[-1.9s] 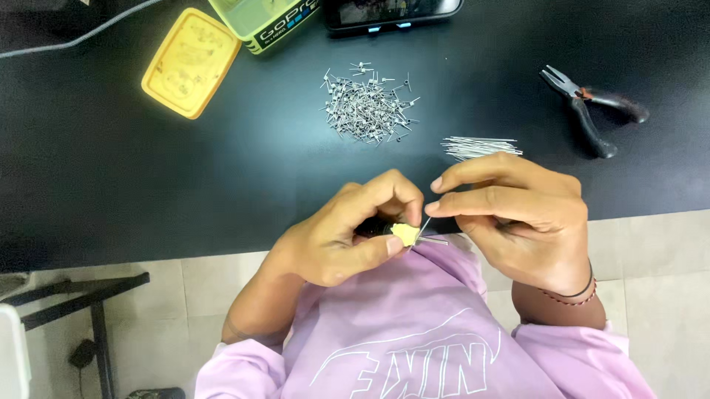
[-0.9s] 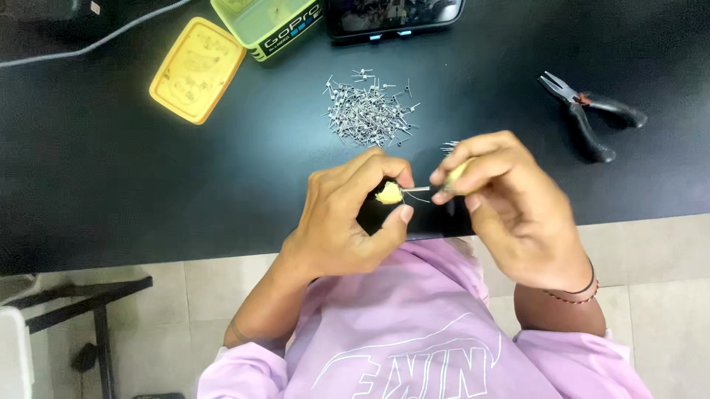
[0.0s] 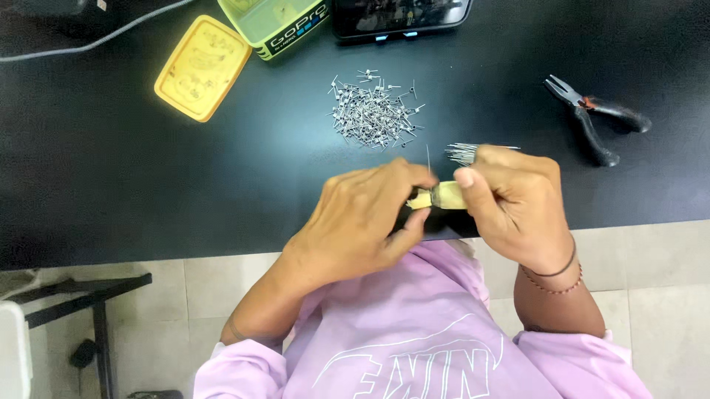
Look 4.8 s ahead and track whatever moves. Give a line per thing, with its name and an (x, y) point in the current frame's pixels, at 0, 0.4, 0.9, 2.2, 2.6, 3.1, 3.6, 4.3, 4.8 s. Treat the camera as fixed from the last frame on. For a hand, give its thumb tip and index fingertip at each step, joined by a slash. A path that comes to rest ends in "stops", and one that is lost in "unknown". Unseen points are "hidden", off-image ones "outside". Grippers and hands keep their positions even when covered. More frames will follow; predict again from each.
black-handled mandrel tool with yellow tape: (418, 199) (409, 190) (408, 186) (352, 133) (336, 126) (370, 150) (418, 238) (421, 239) (408, 192)
yellow-taped cylindrical winding tool: (451, 195) (448, 183) (445, 181) hidden hidden (536, 192) hidden hidden hidden
thin silver wire: (428, 166) (425, 204) (421, 174) hidden hidden hidden hidden hidden hidden
thin silver wire: hidden hidden hidden hidden hidden (492, 165) (445, 225) (439, 237) (437, 200)
left hand: (418, 210)/(412, 185) (414, 198)/(421, 172) (414, 190)/(405, 179) (341, 140)/(335, 132) (362, 151)/(315, 116) (376, 156)/(370, 131) (420, 243)/(426, 225) (424, 247)/(431, 231) (412, 207)/(423, 190)
right hand: (459, 172)/(471, 200) (442, 190)/(456, 170) (440, 176)/(449, 169) (488, 185)/(492, 171) (504, 171)/(503, 174) (500, 167)/(491, 162) (474, 196)/(467, 203) (468, 205)/(448, 224) (453, 216)/(439, 204)

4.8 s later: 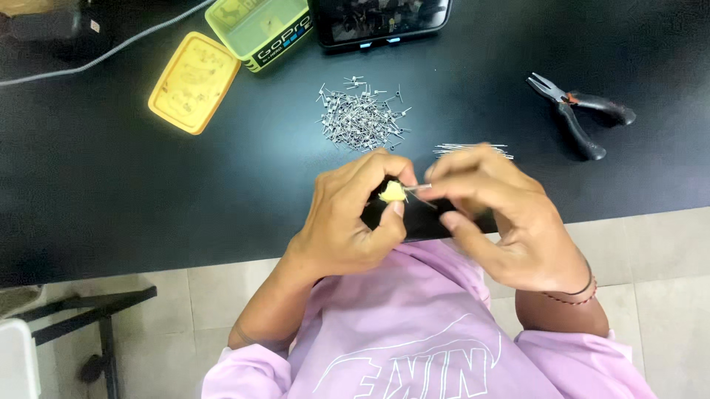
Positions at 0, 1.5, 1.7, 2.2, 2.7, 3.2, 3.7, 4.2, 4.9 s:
black-handled mandrel tool with yellow tape: (392, 193) (417, 192) (416, 188) (410, 183) (404, 183) (385, 166) (365, 148) (381, 184) (405, 233)
yellow-taped cylindrical winding tool: hidden (451, 187) (446, 178) (441, 174) (441, 177) (472, 180) (502, 183) (533, 186) hidden
thin silver wire: (420, 199) (427, 169) (425, 174) (418, 186) (418, 178) hidden hidden hidden hidden
thin silver wire: hidden hidden hidden hidden hidden hidden hidden (492, 163) (441, 231)
left hand: (397, 207)/(407, 191) (419, 197)/(411, 188) (413, 191)/(439, 163) (404, 183)/(426, 162) (407, 186)/(402, 174) (298, 157)/(322, 126) (365, 161)/(359, 141) (384, 191)/(378, 167) (406, 242)/(412, 222)
right hand: (438, 215)/(424, 203) (451, 171)/(460, 189) (466, 163)/(441, 156) (444, 170)/(442, 155) (448, 165)/(447, 186) (483, 171)/(479, 157) (484, 175)/(484, 177) (500, 167)/(494, 169) (468, 193)/(450, 210)

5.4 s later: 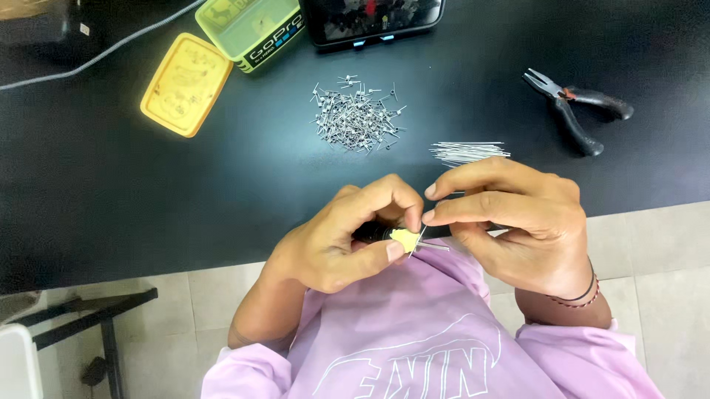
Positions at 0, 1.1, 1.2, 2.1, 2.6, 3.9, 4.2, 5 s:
black-handled mandrel tool with yellow tape: (402, 238) (394, 190) (396, 191) (411, 195) (410, 193) (333, 136) (326, 152) (369, 194)
thin silver wire: (422, 234) (420, 204) (420, 201) (425, 192) (422, 189) hidden hidden hidden
thin silver wire: (482, 192) (482, 192) (482, 192) hidden hidden (467, 201) (444, 233) (463, 177)
left hand: (402, 243)/(410, 228) (403, 201)/(408, 182) (402, 200)/(406, 183) (413, 200)/(406, 188) (399, 191)/(417, 176) (324, 147)/(316, 141) (327, 166)/(313, 149) (375, 201)/(365, 180)
right hand: (451, 202)/(432, 222) (446, 189)/(449, 160) (451, 181)/(447, 176) (450, 172)/(474, 197) (460, 155)/(479, 203) (460, 221)/(473, 191) (454, 238)/(453, 234) (474, 166)/(460, 170)

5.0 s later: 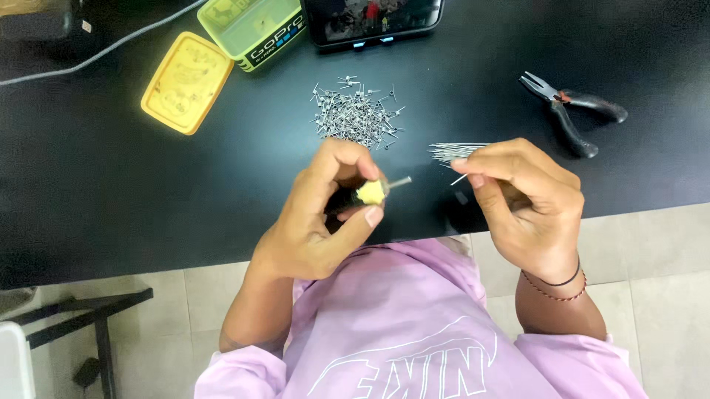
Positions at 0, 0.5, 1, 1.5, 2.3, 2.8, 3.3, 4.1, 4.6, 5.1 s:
black-handled mandrel tool with yellow tape: (369, 193) (390, 234) (391, 234) (391, 235) (390, 235) (390, 234) (390, 225) (387, 191) (394, 191) (406, 195)
yellow-taped cylindrical winding tool: hidden hidden (479, 186) (479, 188) (477, 188) (475, 188) (477, 187) (450, 183) (430, 185) (434, 187)
thin silver wire: (461, 177) (410, 230) (413, 225) (414, 224) (413, 225) (413, 224) (408, 224) (409, 193) (417, 206) (413, 204)
left hand: (375, 200)/(365, 178) (391, 240)/(397, 226) (392, 240)/(398, 224) (393, 241)/(399, 226) (391, 241)/(397, 225) (391, 239)/(397, 227) (393, 235)/(399, 220) (392, 201)/(398, 183) (398, 200)/(401, 183) (405, 197)/(433, 164)
right hand: (473, 167)/(458, 171) (432, 196)/(419, 213) (437, 194)/(421, 215) (438, 195)/(421, 218) (432, 199)/(421, 217) (433, 201)/(419, 219) (432, 196)/(418, 215) (438, 204)/(454, 180) (436, 189)/(442, 178) (458, 175)/(430, 167)

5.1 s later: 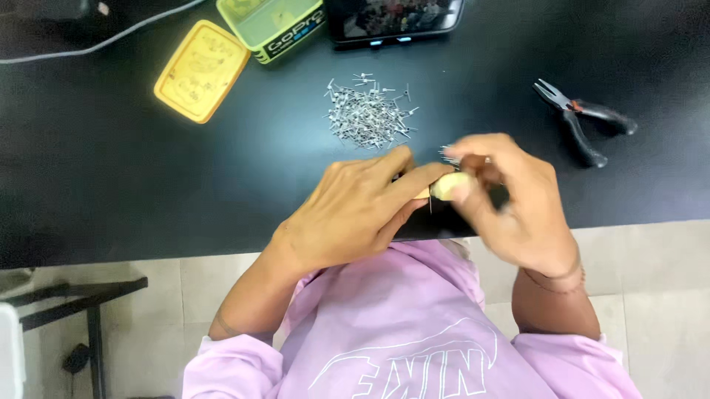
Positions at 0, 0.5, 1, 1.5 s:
black-handled mandrel tool with yellow tape: (422, 193) (418, 186) (413, 181) (409, 182)
thin silver wire: (430, 202) (425, 193) (423, 184) (423, 179)
left hand: (421, 196)/(451, 164) (415, 191)/(441, 164) (411, 186)/(433, 164) (414, 185)/(408, 171)
right hand: (478, 175)/(447, 167) (453, 175)/(449, 155) (444, 189)/(461, 161) (451, 172)/(450, 174)

